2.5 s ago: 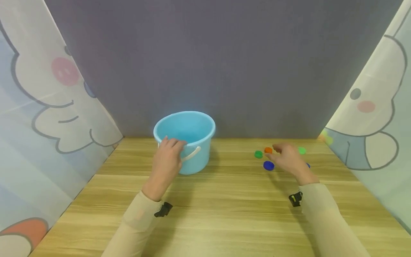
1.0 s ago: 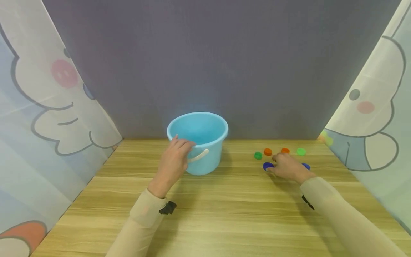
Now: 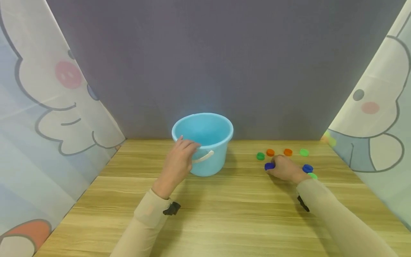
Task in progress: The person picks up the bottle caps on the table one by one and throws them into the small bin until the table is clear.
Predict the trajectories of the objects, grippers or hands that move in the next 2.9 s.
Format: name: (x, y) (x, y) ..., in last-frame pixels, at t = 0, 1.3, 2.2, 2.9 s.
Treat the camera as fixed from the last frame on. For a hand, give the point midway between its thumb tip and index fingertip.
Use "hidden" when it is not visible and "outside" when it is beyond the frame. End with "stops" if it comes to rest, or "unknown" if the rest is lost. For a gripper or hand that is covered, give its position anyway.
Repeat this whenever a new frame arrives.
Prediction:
light blue plastic bucket: (203, 142) (206, 143) (209, 145) (210, 146)
dark blue bottle cap: (270, 166) (263, 162) (256, 153) (255, 142)
left hand: (193, 151) (197, 152) (198, 154) (200, 156)
right hand: (272, 172) (264, 165) (258, 155) (258, 143)

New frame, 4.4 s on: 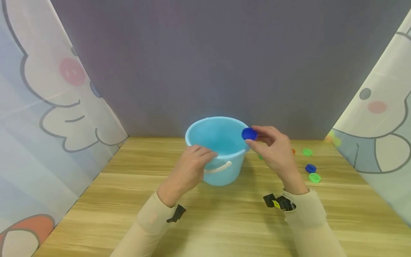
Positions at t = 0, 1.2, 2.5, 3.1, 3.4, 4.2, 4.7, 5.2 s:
right hand: (252, 135) (245, 139) (243, 140) (248, 137) (251, 136) (255, 134) stops

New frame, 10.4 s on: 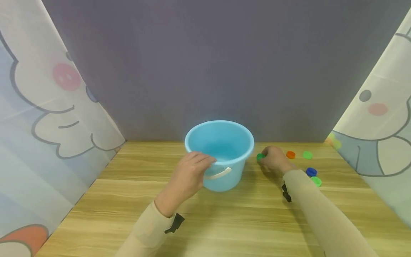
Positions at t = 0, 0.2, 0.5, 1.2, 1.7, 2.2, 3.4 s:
dark green bottle cap: (261, 157) (259, 157) (258, 157) (256, 155) (255, 153) (256, 153) (260, 146)
right hand: (262, 162) (260, 161) (260, 159) (258, 156) (257, 155) (258, 154) (262, 147)

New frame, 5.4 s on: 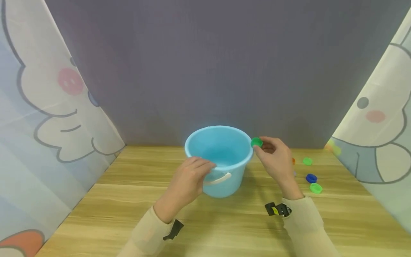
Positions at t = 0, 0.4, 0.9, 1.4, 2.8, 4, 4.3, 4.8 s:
dark green bottle cap: (257, 143) (255, 143) (252, 142) (250, 142) (244, 144) hidden hidden hidden
right hand: (259, 144) (257, 144) (254, 144) (251, 144) (245, 146) (246, 144) stops

